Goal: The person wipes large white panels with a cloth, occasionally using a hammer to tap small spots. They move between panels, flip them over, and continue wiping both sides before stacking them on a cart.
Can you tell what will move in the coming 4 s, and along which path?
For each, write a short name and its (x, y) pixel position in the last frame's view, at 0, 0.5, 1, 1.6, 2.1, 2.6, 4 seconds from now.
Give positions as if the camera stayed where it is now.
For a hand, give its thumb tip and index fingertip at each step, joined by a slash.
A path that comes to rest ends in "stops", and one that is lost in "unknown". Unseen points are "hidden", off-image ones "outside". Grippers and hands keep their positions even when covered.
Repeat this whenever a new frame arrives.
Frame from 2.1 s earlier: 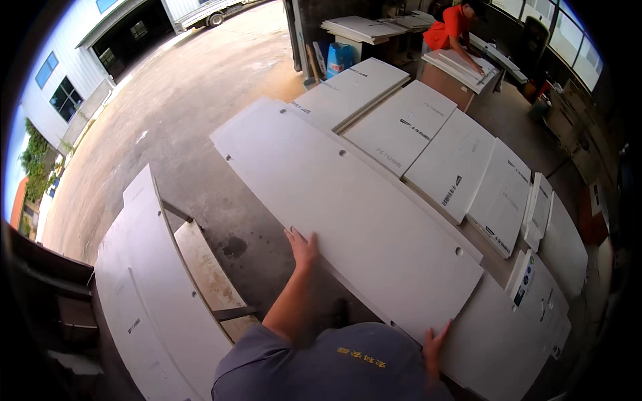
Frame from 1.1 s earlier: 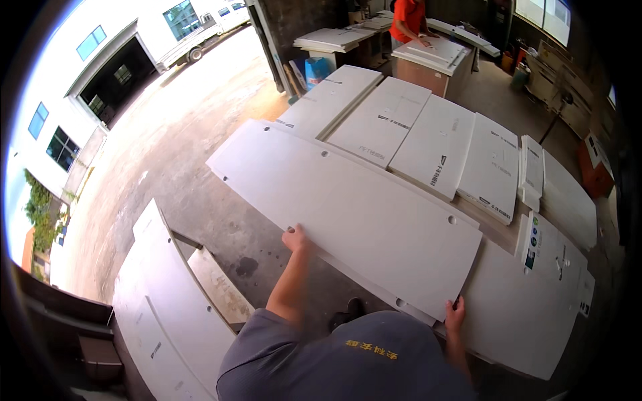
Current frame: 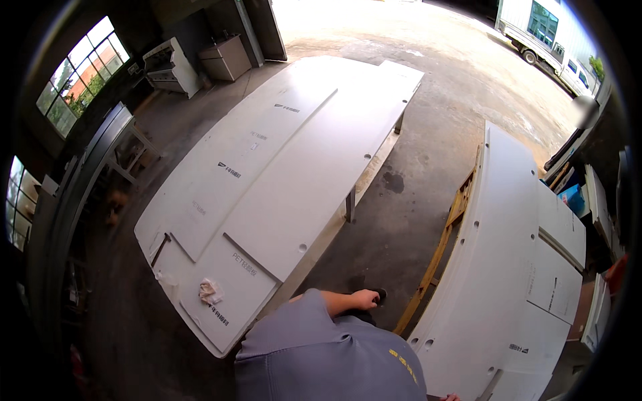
long white panel with hinge holes: (494, 256) (494, 256) (494, 256) (494, 256) (494, 256) (494, 256) (483, 294)
long white panel with hinge holes: (321, 168) (321, 168) (321, 168) (316, 168) (328, 155) (334, 161) (329, 150)
crumpled white cloth: (210, 292) (210, 292) (216, 284) (183, 221) stops
left hand: (376, 306)/(379, 300) (313, 296)/(314, 289) (234, 291)/(225, 283) (241, 242)/(234, 238) (262, 231)/(256, 219) (269, 250)/(264, 238) (305, 322)/(314, 310)
right hand: (453, 389)/(458, 389) (413, 329)/(411, 332) (371, 341)/(372, 343) (355, 348)/(356, 351) (308, 280)/(312, 282) (313, 279)/(316, 282) (413, 375)/(409, 372)

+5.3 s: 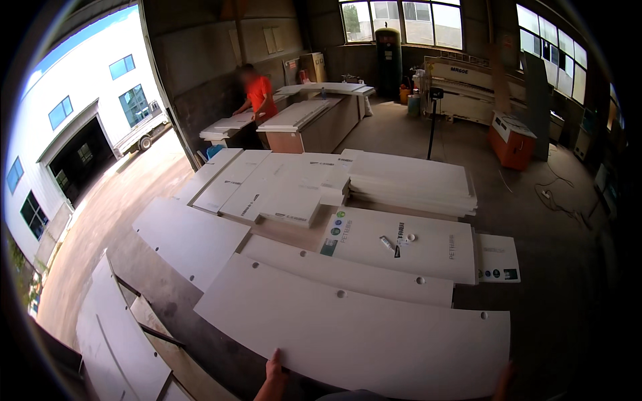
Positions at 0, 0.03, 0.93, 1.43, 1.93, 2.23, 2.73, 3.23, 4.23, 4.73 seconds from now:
long white panel with hinge holes: (351, 338) (350, 338) (348, 321) (326, 310) (332, 308) (331, 309) (340, 308) (351, 316) (333, 308) (333, 308)
left hand: (275, 348)/(280, 349) (276, 349)/(280, 350) (307, 341)/(307, 354) (311, 333)/(317, 346) (308, 334)/(314, 346) (312, 334)/(314, 352) (318, 349)/(318, 356) (278, 354)/(281, 360) (220, 387)/(218, 389) (188, 400)/outside
right hand: (510, 357)/(508, 364) (510, 357)/(508, 364) (500, 322)/(507, 322) (454, 295)/(464, 289) (452, 298)/(463, 291) (458, 302)/(468, 293) (481, 328)/(492, 318) (428, 360)/(445, 345) (321, 327)/(322, 318) (283, 323)/(286, 312)

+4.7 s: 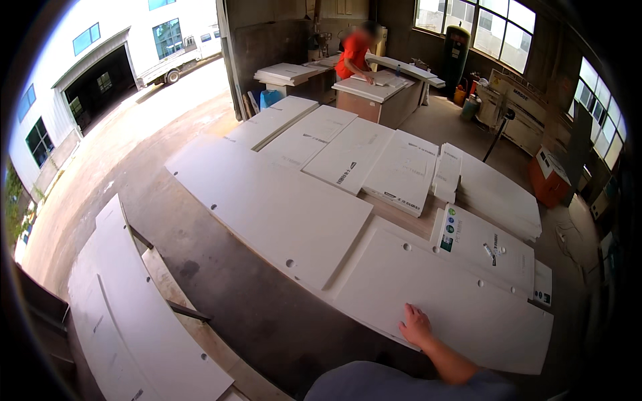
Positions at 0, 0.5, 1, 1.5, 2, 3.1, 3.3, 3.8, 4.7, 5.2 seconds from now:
long white panel with hinge holes: (145, 326) (142, 326) (141, 329) (134, 313) (126, 282) (157, 212) (171, 189) (222, 173) (252, 169) (253, 169)
left hand: (226, 398)/outside (225, 380)/(233, 387) (235, 386)/(235, 392) outside (197, 369)/(202, 361) (167, 267)/(173, 264) (181, 237)/(188, 236) (221, 211)/(226, 216) (214, 201)/(205, 204) (214, 201)/(203, 205)
right hand: (401, 323)/(405, 311) (310, 325)/(307, 321) (240, 351)/(248, 350) (254, 368)/(263, 369) (248, 268)/(245, 272) (346, 242)/(350, 250) (370, 251)/(369, 258) (397, 256)/(397, 260) (340, 311)/(355, 288) (348, 313)/(362, 295)

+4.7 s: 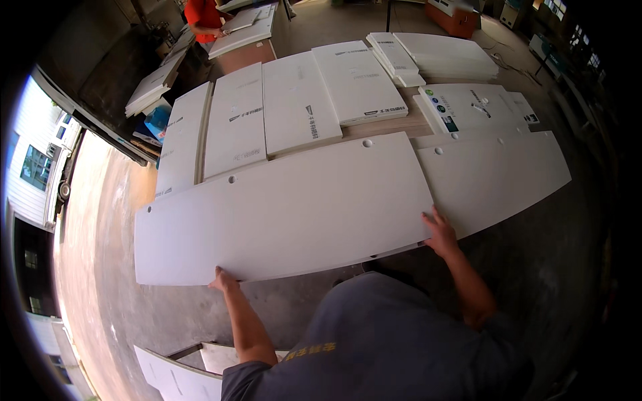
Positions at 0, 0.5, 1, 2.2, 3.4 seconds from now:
long white panel with hinge holes: (492, 180) (492, 180) (489, 184) (484, 181) (394, 220)
long white panel with hinge holes: (291, 216) (319, 219) (448, 176) stops
left hand: (217, 266)/(210, 276) (218, 266)/(210, 278) (398, 259)/(401, 265) (382, 258)/(385, 261) (351, 264)/(359, 270)
right hand: (427, 243)/(424, 215) (432, 238)/(431, 215) (507, 214)/(513, 218) (506, 215)/(502, 219) (529, 181)/(520, 172)

